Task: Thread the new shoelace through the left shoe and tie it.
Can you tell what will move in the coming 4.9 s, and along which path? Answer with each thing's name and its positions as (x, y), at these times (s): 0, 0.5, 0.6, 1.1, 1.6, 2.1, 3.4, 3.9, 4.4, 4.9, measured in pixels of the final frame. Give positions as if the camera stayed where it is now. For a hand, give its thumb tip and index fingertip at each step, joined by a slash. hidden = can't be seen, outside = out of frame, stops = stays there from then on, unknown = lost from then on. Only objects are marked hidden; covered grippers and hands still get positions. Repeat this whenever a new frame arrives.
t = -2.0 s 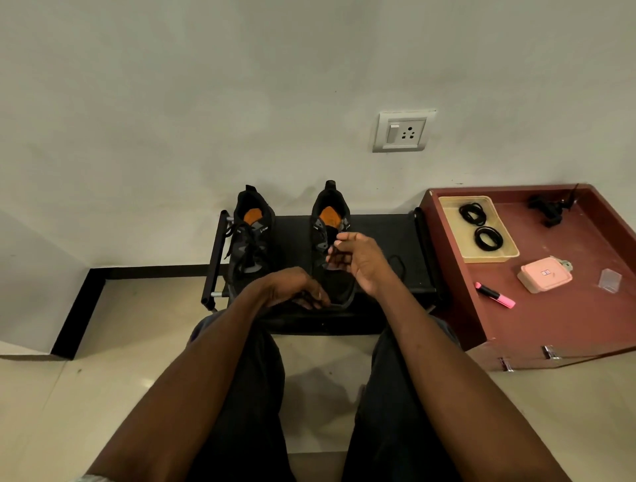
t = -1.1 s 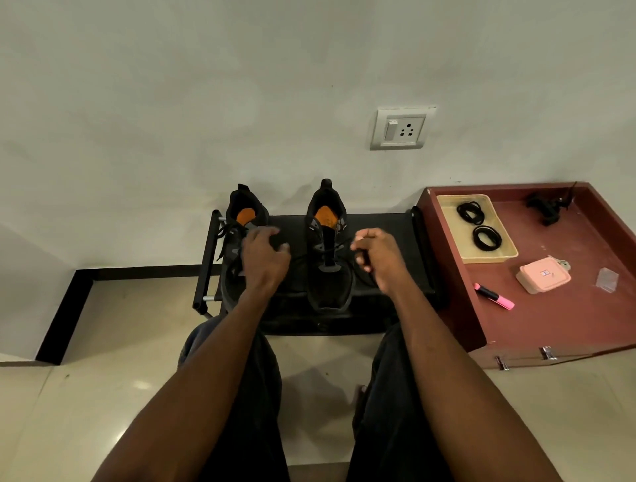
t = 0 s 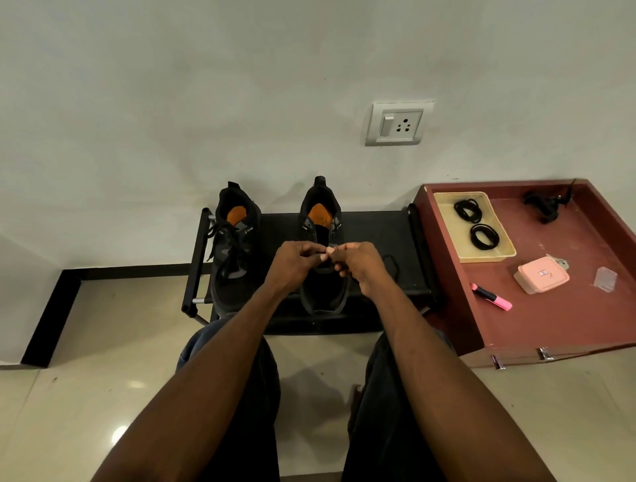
black shoelace: (326, 254) (334, 252) (335, 252) (334, 250) (333, 251) (337, 246) (339, 259) (352, 244) (356, 189) (367, 189)
left hand: (324, 255)/(328, 249) (320, 246)/(322, 246) (323, 243)/(325, 244) (326, 245)/(329, 245) (328, 255)/(318, 235) (332, 272)/(321, 228) stops
right hand: (329, 253)/(331, 256) (347, 253)/(347, 256) (342, 255)/(348, 257) (339, 256)/(337, 257) (343, 258)/(338, 264) (340, 241)/(339, 246) (339, 263)/(342, 258) (361, 227)/(362, 232) (375, 148)/(371, 132) (394, 153)/(390, 143)

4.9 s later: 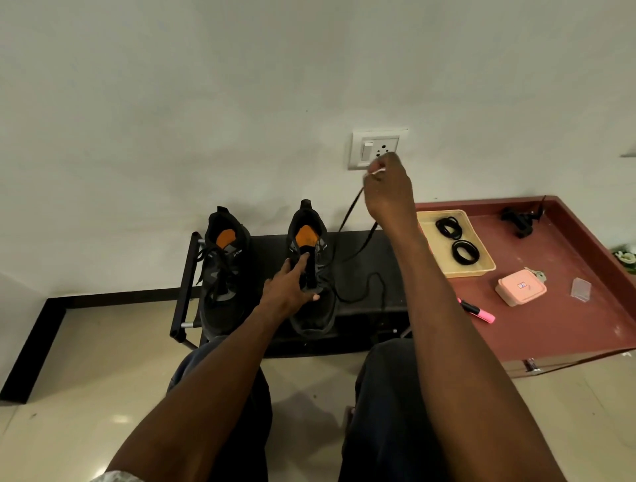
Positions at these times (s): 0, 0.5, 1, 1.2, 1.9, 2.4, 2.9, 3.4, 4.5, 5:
black shoelace: (350, 211) (322, 277) (312, 261) (311, 266) (308, 276) (309, 272) (307, 269) (303, 270) (306, 268) (291, 211)
left hand: (318, 295)/(305, 250) (293, 281)/(284, 244) (293, 262)/(305, 261) (302, 267)/(317, 275) (296, 279)/(298, 279) (298, 271)/(292, 276) (298, 265)/(301, 273) (290, 269)/(297, 268) (295, 267)/(300, 268) (259, 171)/(268, 163)
right hand: (373, 177)/(369, 168) (325, 290)/(332, 288) (312, 261)/(303, 252) (325, 255)/(322, 252) (312, 276)/(310, 279) (315, 273)/(311, 265) (307, 270)/(304, 269) (315, 270)/(313, 276) (324, 268)/(308, 265) (332, 269)/(313, 260)

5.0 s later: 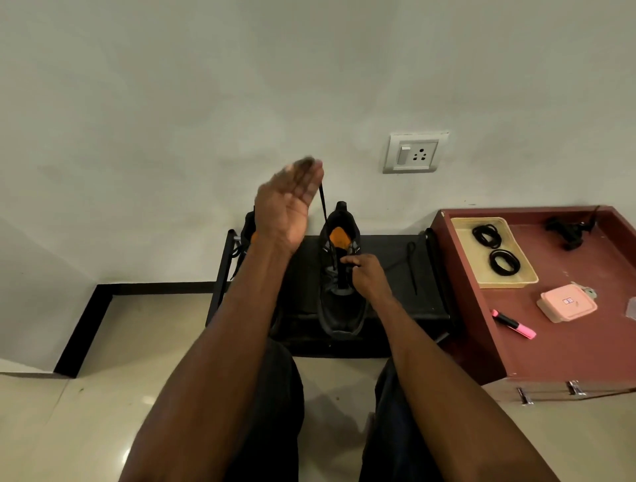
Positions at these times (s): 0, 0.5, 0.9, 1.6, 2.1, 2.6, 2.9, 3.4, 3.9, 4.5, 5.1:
black shoelace: (325, 214) (324, 240) (328, 270) (324, 216) (328, 217) (334, 266) (347, 272) (346, 266) (348, 262) (341, 269) (334, 267)
left hand: (298, 174)/(308, 167) (290, 219)/(275, 194) (317, 276)/(318, 280) (312, 169)/(308, 158) (315, 157)/(311, 144) (263, 200)/(235, 177) (317, 268)/(309, 246) (330, 264)/(343, 265) (296, 263)/(302, 257) (319, 269)/(323, 269) (327, 263)/(331, 267)
right hand: (363, 273)/(343, 263) (363, 273)/(344, 263) (361, 276)/(342, 264) (327, 298)/(346, 250) (329, 300)/(346, 251) (351, 282)/(350, 248) (366, 281)/(363, 283) (343, 262)/(333, 256) (407, 264)/(398, 265) (366, 266)/(357, 266) (336, 268)/(334, 267)

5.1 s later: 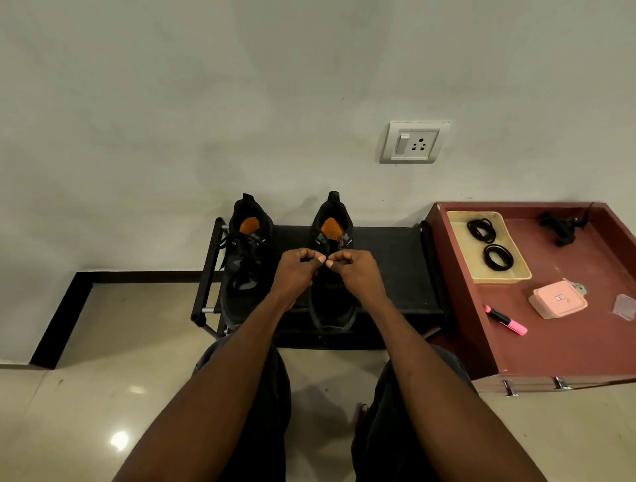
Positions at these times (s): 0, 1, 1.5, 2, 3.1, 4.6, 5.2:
black shoelace: (327, 260) (321, 254) (325, 256) (325, 252) (316, 242) (324, 174) (332, 250)
left hand: (320, 256)/(324, 260) (311, 254)/(315, 248) (319, 259)/(320, 253) (317, 250)/(321, 256) (313, 250)/(311, 237) (314, 115)/(309, 100) (307, 242)/(311, 242)
right hand: (329, 262)/(327, 260) (331, 257)/(327, 256) (330, 258)/(327, 255) (351, 258)/(334, 248) (356, 264)/(333, 252) (315, 287)/(342, 238) (346, 266)/(349, 258)

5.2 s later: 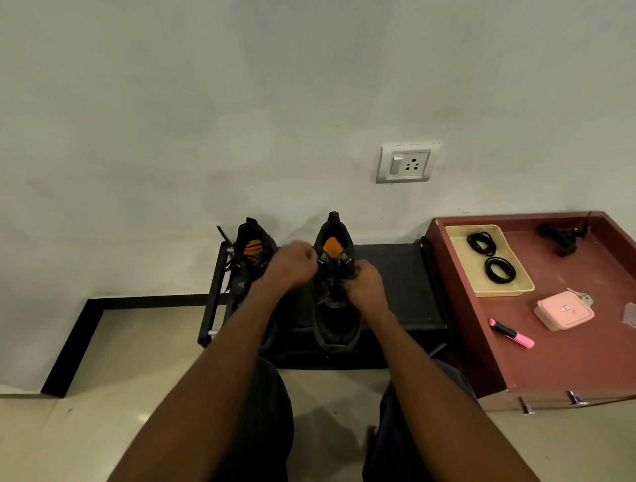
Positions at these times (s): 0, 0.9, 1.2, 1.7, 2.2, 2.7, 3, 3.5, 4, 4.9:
black shoelace: (333, 268) (338, 272) (335, 275) (333, 277) (336, 279) (329, 271) (331, 272) (347, 270) stops
left hand: (308, 261)/(312, 262) (334, 290)/(345, 262) (280, 281)/(283, 291) (333, 282)/(335, 284) (334, 284)/(336, 268) (323, 269)/(325, 268) (323, 269)/(326, 268) (336, 273)/(339, 272) (336, 272)/(338, 275) (341, 278)/(347, 284)
right hand: (347, 284)/(350, 276) (340, 261)/(340, 264) (388, 251)/(390, 247) (337, 271)/(338, 278) (339, 276)/(338, 279) (352, 265)/(343, 260) (352, 281)/(335, 259) (361, 274)/(345, 263) (358, 275)/(343, 264) (353, 282)/(350, 259)

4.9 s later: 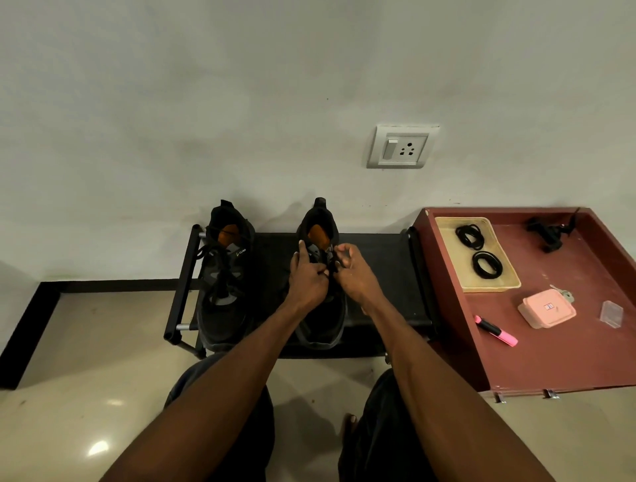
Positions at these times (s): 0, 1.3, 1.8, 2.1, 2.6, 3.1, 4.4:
black shoelace: (332, 264) (369, 204) (335, 268) (342, 246) (353, 217) (366, 223) (321, 269)
left hand: (325, 270)/(331, 276) (325, 299)/(310, 239) (323, 298)/(308, 238) (325, 300)/(309, 239) (322, 300)/(310, 240) (325, 299)/(309, 240) (306, 266)/(305, 273)
right hand: (338, 274)/(335, 250) (425, 143)/(432, 139) (340, 276)/(344, 281) (358, 226)/(351, 239) (371, 176)/(369, 206) (398, 196)/(396, 207) (340, 265)/(339, 273)

